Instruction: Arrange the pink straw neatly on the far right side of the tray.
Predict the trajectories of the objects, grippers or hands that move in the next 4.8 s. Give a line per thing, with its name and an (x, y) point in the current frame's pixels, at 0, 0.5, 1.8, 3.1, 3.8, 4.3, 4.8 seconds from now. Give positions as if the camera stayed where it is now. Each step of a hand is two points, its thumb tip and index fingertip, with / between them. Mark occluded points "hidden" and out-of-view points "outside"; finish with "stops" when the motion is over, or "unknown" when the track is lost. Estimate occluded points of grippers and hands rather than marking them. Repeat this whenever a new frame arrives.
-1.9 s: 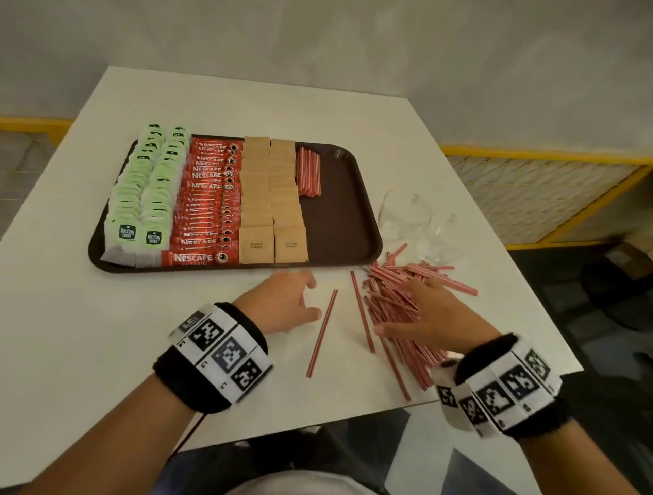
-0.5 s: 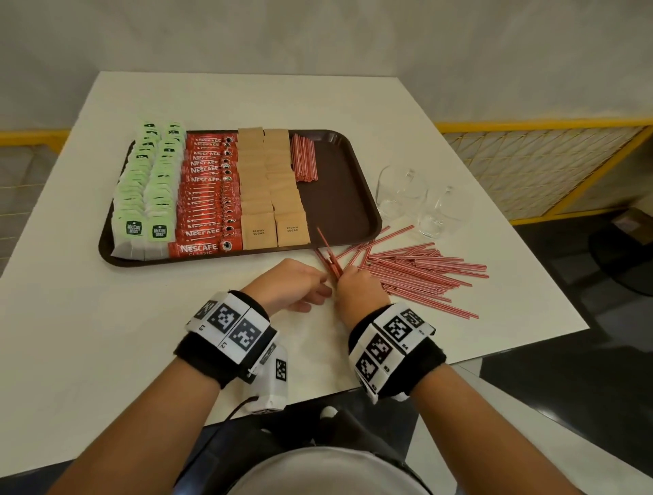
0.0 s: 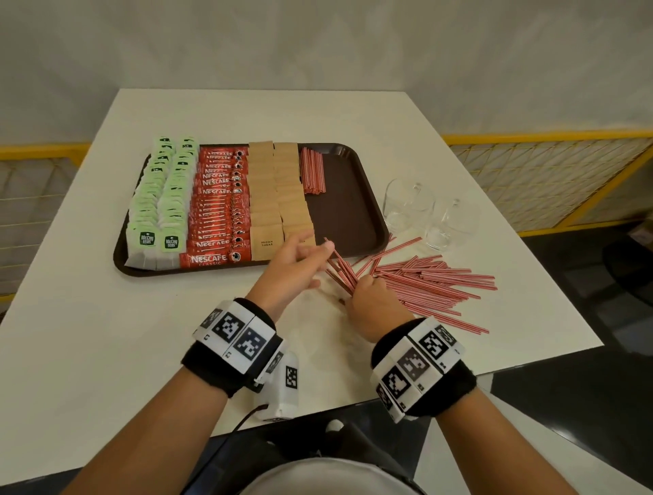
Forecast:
first bunch of pink straws: (352, 284) (338, 274) (360, 261) (368, 270) (374, 269) (352, 213) (316, 196)
left hand: (330, 241)/(316, 230) (306, 197)/(315, 205) (319, 273)/(302, 274) (296, 291)/(304, 285) (311, 293)/(305, 296) (313, 221)/(327, 243) (300, 208)/(331, 213)
right hand: (350, 292)/(360, 284) (332, 283)/(341, 286) (336, 251)/(339, 259) (341, 255)/(342, 264) (345, 249)/(348, 258) (334, 177)/(333, 208) (290, 170)/(294, 187)

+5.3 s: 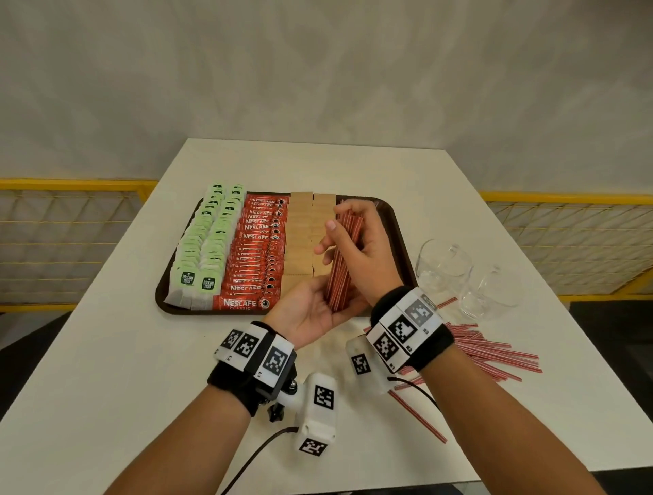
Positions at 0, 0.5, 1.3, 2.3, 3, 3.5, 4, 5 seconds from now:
first bunch of pink straws: (343, 261) (342, 238) (357, 222) (363, 225) stops
second bunch of pink straws: (480, 351) (480, 351) (480, 351) (480, 351) (441, 363) (432, 365) (454, 364) (395, 361)
left hand: (335, 274)/(360, 275) (323, 255)/(346, 264) (367, 301)/(367, 282) (372, 368)/(386, 320) (397, 391)/(406, 338) (410, 402)/(422, 325) (429, 413)/(433, 316) (383, 384)/(388, 314)
right hand: (330, 223)/(334, 208) (329, 226)/(326, 216) (356, 215)/(358, 212) (390, 274)/(378, 261) (444, 413)/(431, 342) (433, 397)/(417, 321) (476, 432)/(483, 337) (410, 381)/(393, 340)

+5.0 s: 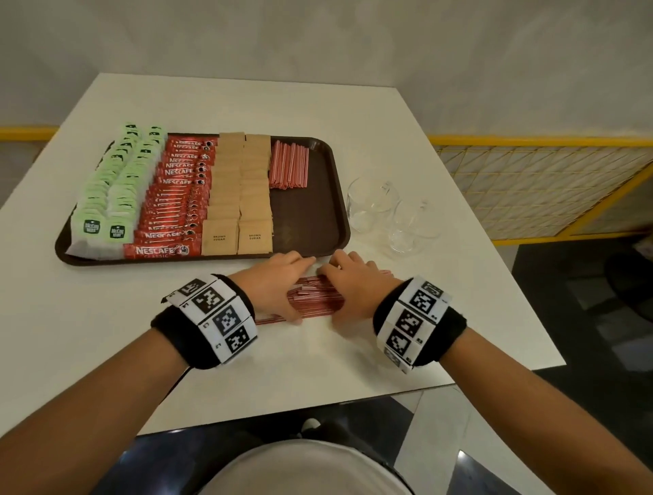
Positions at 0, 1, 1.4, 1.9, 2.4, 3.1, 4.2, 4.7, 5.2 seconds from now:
second bunch of pink straws: (314, 296) (294, 284) (300, 260) (285, 244) (281, 240) (258, 179) (240, 184) (283, 136) (297, 156)
left hand: (307, 320)/(317, 253) (289, 289)/(290, 281) (282, 222)/(272, 197) (267, 147)/(300, 160) (276, 156)/(302, 143) (245, 197)/(269, 192) (226, 186)/(255, 183) (235, 191)/(248, 195) (291, 262)/(293, 245)
right hand: (333, 314)/(320, 278) (296, 289)/(298, 273) (286, 267)/(289, 259) (250, 237)/(254, 238) (247, 241)/(261, 244) (215, 146)/(229, 121) (198, 191)/(198, 170) (260, 137)/(266, 149) (289, 159)/(290, 151)

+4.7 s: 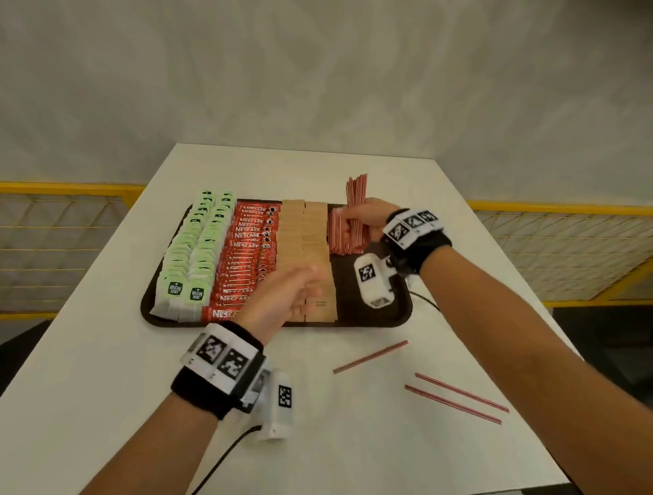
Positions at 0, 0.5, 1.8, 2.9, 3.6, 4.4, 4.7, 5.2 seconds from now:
second bunch of pink straws: (355, 213) (359, 228) stops
single pink straw: (370, 357) (370, 357) (386, 354) (395, 386) (398, 384) (380, 364) (378, 366) (390, 360)
pair of pink straws: (457, 398) (457, 398) (444, 391) (443, 402) (460, 410) (439, 396) (433, 396) (441, 366)
left hand: (318, 266)/(325, 268) (359, 334)/(358, 314) (368, 355)/(366, 351) (365, 372)/(360, 370) (370, 380)/(359, 367) (365, 357)/(356, 360) (365, 354)/(359, 360) (370, 344)/(374, 351)
right hand: (332, 213)/(338, 224) (351, 230)/(350, 221) (440, 400)/(433, 371) (425, 399)/(415, 375) (433, 393)/(424, 381) (418, 399)/(413, 384) (416, 396)/(404, 381) (405, 353)/(410, 348)

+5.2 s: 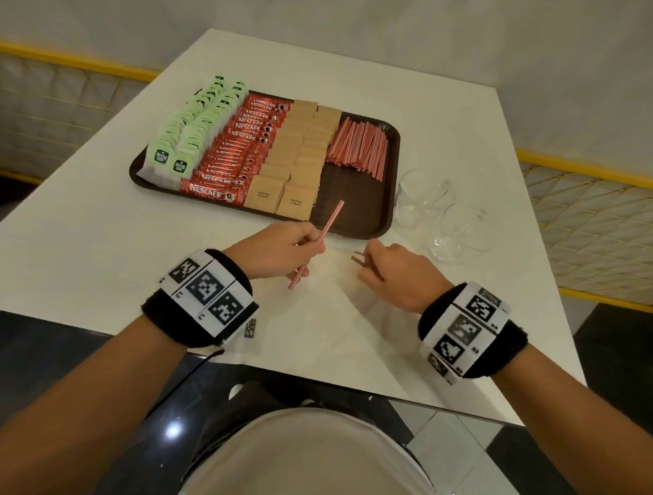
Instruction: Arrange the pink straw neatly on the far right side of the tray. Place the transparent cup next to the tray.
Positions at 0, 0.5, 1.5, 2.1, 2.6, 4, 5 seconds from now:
single pink straw: (316, 244) (325, 199) (274, 141) hidden hidden hidden hidden
pair of pink straws: (367, 262) (340, 210) (277, 139) hidden hidden hidden hidden
left hand: (321, 240)/(325, 249) (312, 185)/(306, 186) (264, 154)/(279, 156) (316, 220)/(327, 211) (319, 222)/(333, 221) (307, 194)/(321, 188) (194, 104)/(192, 92)
right hand: (357, 260)/(367, 259) (336, 146)/(324, 180) (269, 125)/(289, 83) (360, 133)/(355, 143) (345, 142)/(359, 136) (343, 150)/(349, 156) (237, 119)/(253, 118)

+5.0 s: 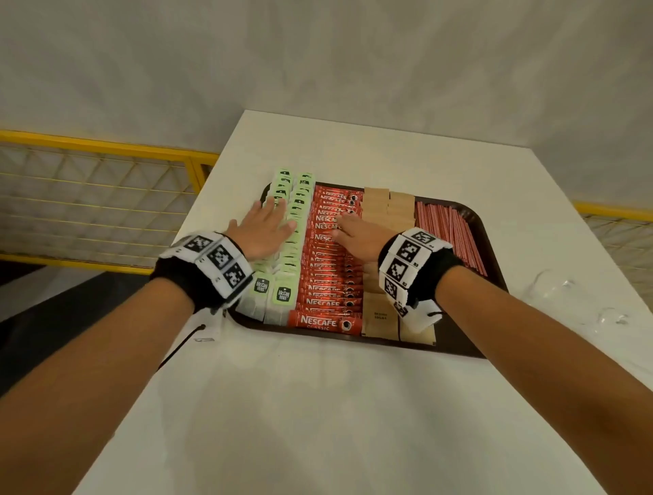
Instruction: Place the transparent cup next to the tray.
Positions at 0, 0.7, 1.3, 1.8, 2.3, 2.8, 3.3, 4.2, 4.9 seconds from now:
brown tray with sachets: (367, 263) (367, 263) (367, 263) (367, 263) (367, 263) (367, 263) (367, 263) (367, 263) (357, 281)
left hand: (288, 221)/(273, 202) (252, 165)/(259, 190) (254, 231)/(279, 237) (255, 233)/(286, 233) (262, 250)/(263, 247) (254, 256)/(269, 247) (252, 229)/(250, 233) (219, 293)/(219, 271) (209, 332)/(208, 318)
right hand: (333, 230)/(338, 221) (305, 211)/(313, 210) (277, 247)/(290, 244) (299, 255)/(302, 254) (431, 276)/(431, 280) (431, 280)/(416, 283) (431, 263)/(417, 268) (499, 335)/(496, 318) (498, 365)/(492, 364)

